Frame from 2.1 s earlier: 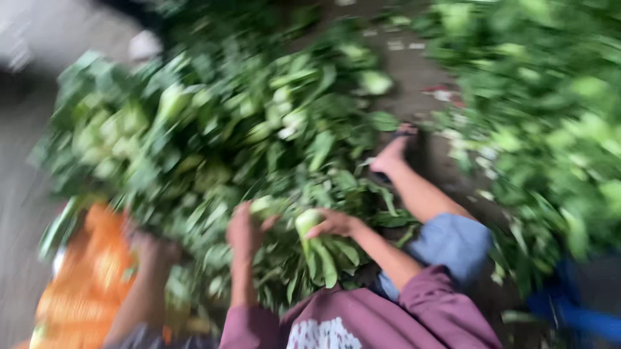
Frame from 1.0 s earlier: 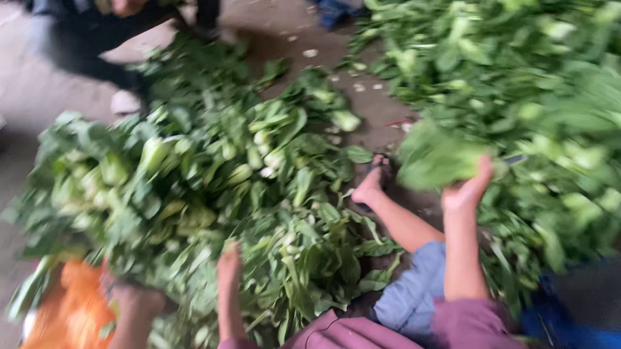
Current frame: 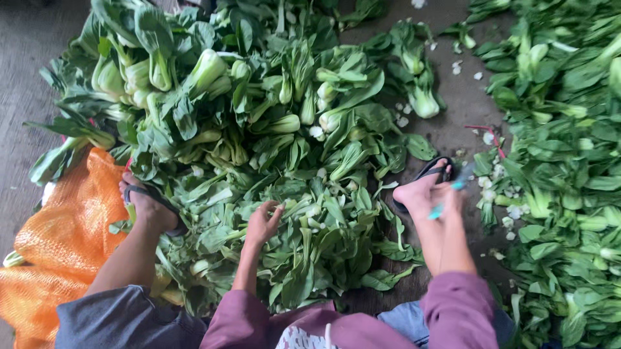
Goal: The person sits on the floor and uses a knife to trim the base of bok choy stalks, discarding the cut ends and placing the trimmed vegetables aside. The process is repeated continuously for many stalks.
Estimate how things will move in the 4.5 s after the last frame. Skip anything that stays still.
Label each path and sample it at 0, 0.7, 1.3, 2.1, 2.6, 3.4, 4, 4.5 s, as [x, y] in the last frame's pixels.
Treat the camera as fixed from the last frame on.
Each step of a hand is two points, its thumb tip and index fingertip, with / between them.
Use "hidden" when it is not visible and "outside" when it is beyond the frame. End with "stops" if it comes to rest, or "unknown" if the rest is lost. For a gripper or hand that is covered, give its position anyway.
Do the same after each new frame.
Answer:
knife with teal handle: [451, 191] [347, 183] [326, 225] [352, 201] [358, 195] [324, 220] [328, 223] [360, 205]
small slender bok choy: hidden [318, 175] [288, 229] [322, 226] [344, 226] [329, 243] [334, 236] [335, 248]
bok choy with light green stalks: [278, 126] [278, 126] [278, 126] [278, 126] [286, 134] [310, 187] [303, 215] [328, 225]
left hand: [283, 207]/[278, 203] [304, 199]/[301, 190] [301, 237]/[292, 221] [291, 193]/[287, 195] [285, 137]/[283, 115] [307, 221]/[297, 189] [305, 247]/[292, 220] [288, 149]/[276, 132]
right hand: [438, 171]/[433, 172] [326, 177]/[331, 179] [337, 218]/[338, 227] [335, 208]/[336, 197] [333, 211]/[343, 209] [318, 238]/[329, 228] [327, 238]/[332, 224] [337, 221]/[341, 205]

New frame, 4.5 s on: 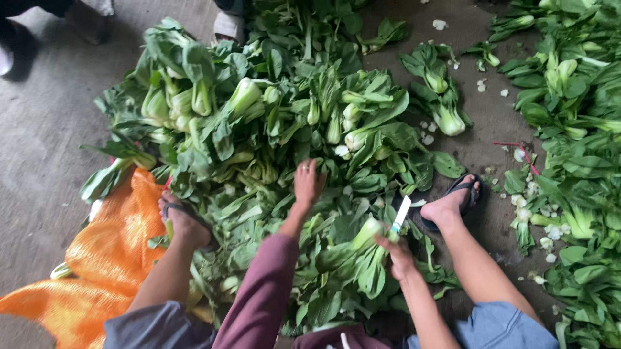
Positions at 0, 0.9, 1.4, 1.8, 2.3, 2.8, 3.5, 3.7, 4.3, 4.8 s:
knife with teal handle: [398, 222] [350, 254] [393, 238] [367, 254] [618, 139] [353, 143] [351, 175] [346, 194] [343, 241] [391, 215]
small slender bok choy: [375, 266] [357, 271] [385, 267] [342, 291] hidden hidden hidden hidden hidden hidden
bok choy with light green stalks: [359, 244] [361, 249] [362, 252] [327, 266] hidden hidden hidden hidden hidden hidden
small leafy bok choy: [312, 174] [333, 247] [319, 244] [320, 282] hidden hidden hidden hidden hidden hidden
large bok choy with white base: [367, 137] [367, 137] [367, 137] [367, 137] [367, 137] [361, 138] [347, 176] [326, 198] [329, 225] [334, 235]
left hand: [327, 168]/[317, 153] [333, 249]/[333, 235] [312, 232]/[321, 233] [318, 239]/[327, 238] [329, 250]/[324, 254] [328, 242]/[320, 237] [329, 228]/[310, 192] [325, 227]/[315, 200] [335, 252]/[327, 229] [330, 243]/[338, 228]
right hand: [376, 238]/[378, 222] [351, 270]/[355, 248] [371, 260]/[375, 243] [349, 268]/[336, 259] outside [347, 146]/[350, 119] [335, 191]/[342, 175] [332, 196]/[328, 197] [345, 231]/[353, 237] [393, 195]/[386, 225]

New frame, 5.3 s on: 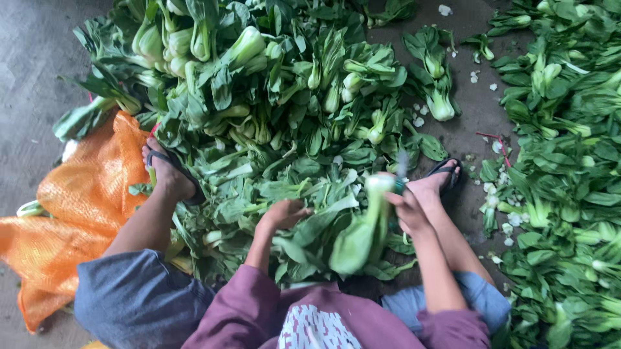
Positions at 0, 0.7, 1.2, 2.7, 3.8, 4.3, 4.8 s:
knife with teal handle: [400, 179] [474, 180] [426, 199] [382, 196] [596, 230] [320, 141] [342, 226]
large bok choy with white base: [365, 223] [417, 225] [393, 220] [342, 232] hidden hidden hidden
medium bok choy: [333, 95] [341, 84] [308, 156] [320, 208] hidden hidden hidden
small green bok choy: hidden hidden hidden hidden [315, 152] [316, 132] [328, 200]
left hand: [310, 210]/[303, 202] [350, 101]/[331, 100] [301, 152]/[291, 133] [307, 190]/[315, 182] [320, 199]/[310, 212] [310, 199]/[302, 195] [326, 204]/[312, 198]
right hand: [390, 196]/[387, 181] [464, 204]/[450, 181] [394, 228]/[406, 198] [370, 237]/[360, 218] outside [296, 134]/[330, 126] [327, 227]/[334, 224]

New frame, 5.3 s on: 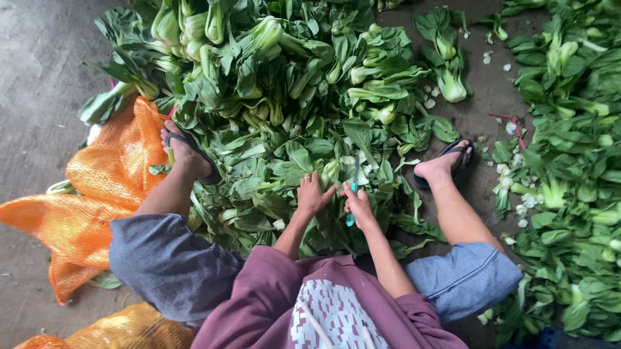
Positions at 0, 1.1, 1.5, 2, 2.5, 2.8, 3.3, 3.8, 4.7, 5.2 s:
knife with teal handle: [354, 186] [348, 191] [369, 181] [412, 176] [377, 189] [346, 187] [387, 177] [356, 197] [356, 178] [356, 170]
small green bok choy: [329, 178] [334, 186] [329, 191] [385, 209] [370, 202] [348, 204] [376, 188] [337, 204] [356, 187] [329, 169]
bok choy with round pale base: hidden [338, 169] [338, 169] [332, 184] [340, 173] [333, 178] [320, 178] [335, 197] [349, 186] [310, 158]
left hand: [334, 184]/[317, 167] [344, 193]/[340, 186] [340, 190]/[336, 180] [341, 173]/[327, 173] [345, 181]/[342, 157] [345, 192]/[338, 167] [327, 178]/[326, 166] [308, 171]/[312, 159] [328, 176]/[310, 155] [305, 145]/[322, 148]
right hand: [346, 181]/[342, 184] [358, 183]/[357, 194] [377, 176]/[369, 198] [391, 188]/[385, 185] [362, 202]/[375, 190] [342, 205]/[353, 185] [363, 190]/[369, 179] [334, 212]/[338, 189] [347, 192]/[353, 183] [341, 178]/[345, 164]

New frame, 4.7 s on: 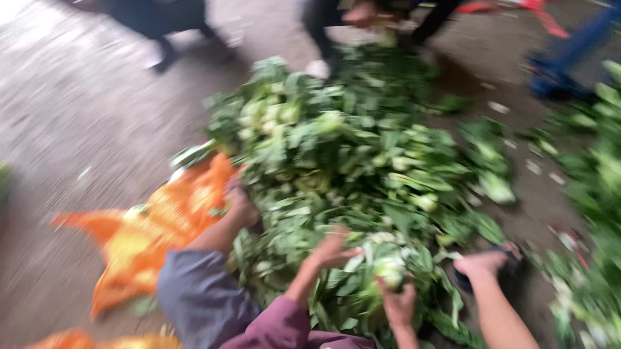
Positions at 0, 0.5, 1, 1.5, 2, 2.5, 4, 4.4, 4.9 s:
knife with teal handle: [390, 264] [391, 256] [454, 280] [512, 242] [473, 207] [465, 177] [436, 273] [407, 297] [385, 302]
small green bok choy: [390, 275] [364, 250] [429, 258] hidden hidden hidden hidden hidden hidden
bok choy with round pale base: [382, 271] [348, 235] [419, 247] hidden hidden hidden hidden hidden hidden
bunch of bok choy: [423, 167] [423, 167] [423, 167] [423, 167] [423, 167] [429, 175] [350, 208] stops
small bok choy: hidden hidden hidden hidden hidden hidden [357, 293] [365, 287] [373, 294]
left hand: [363, 257]/[348, 233] [346, 222]/[361, 228] [355, 247]/[370, 263] [357, 233]/[363, 237] [428, 169]/[418, 145] [449, 186]/[446, 160] [359, 299]/[357, 276] [370, 296]/[368, 280] [375, 303]/[377, 294]
right hand: [380, 278]/[388, 269] [376, 261]/[381, 247] [464, 258]/[451, 253] [500, 223]/[500, 225] [465, 190]/[455, 195] [455, 172]/[440, 170] [421, 267]/[416, 265] [407, 297]/[403, 305] [400, 295]/[398, 313]

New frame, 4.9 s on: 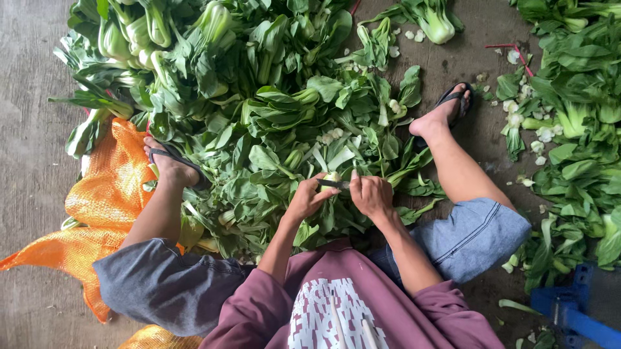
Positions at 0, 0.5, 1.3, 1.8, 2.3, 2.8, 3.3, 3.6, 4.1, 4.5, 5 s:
knife with teal handle: [345, 185] [362, 171] [337, 151] [339, 147] [325, 161] [354, 148] [341, 153] [385, 130] [367, 155] [330, 169] [324, 177]
small bok choy: [331, 184] [355, 190] [335, 161] [334, 164] [329, 176] [353, 161] [341, 172] [376, 167] [371, 176] [342, 186] [335, 191]
small leafy bok choy: [292, 160] [292, 160] [290, 157] [296, 163] [302, 173] [304, 171] [326, 176] [360, 172] [354, 175] [329, 181] hidden
bok choy with broad dark leaves: hidden hidden hidden hidden hidden hidden hidden hidden [301, 211] [308, 173] [310, 172]
left hand: [335, 191]/[335, 182] [318, 167]/[324, 162] [297, 164]/[282, 147] [302, 159]/[303, 147] [307, 166]/[312, 157] [307, 168]/[316, 160] [294, 159]/[297, 154] [274, 171]/[253, 181] [308, 212]/[305, 210] [314, 185]/[311, 166] [321, 188]/[312, 173]
right hand: [357, 173]/[360, 189] [346, 177]/[350, 177] [331, 158]/[341, 143] [325, 165]/[332, 153] [324, 171]/[330, 161] [335, 167]/[339, 152] [331, 175]/[331, 167] [368, 155]/[366, 146] [350, 179]/[352, 164] [332, 189]/[337, 167] [327, 196]/[335, 176]

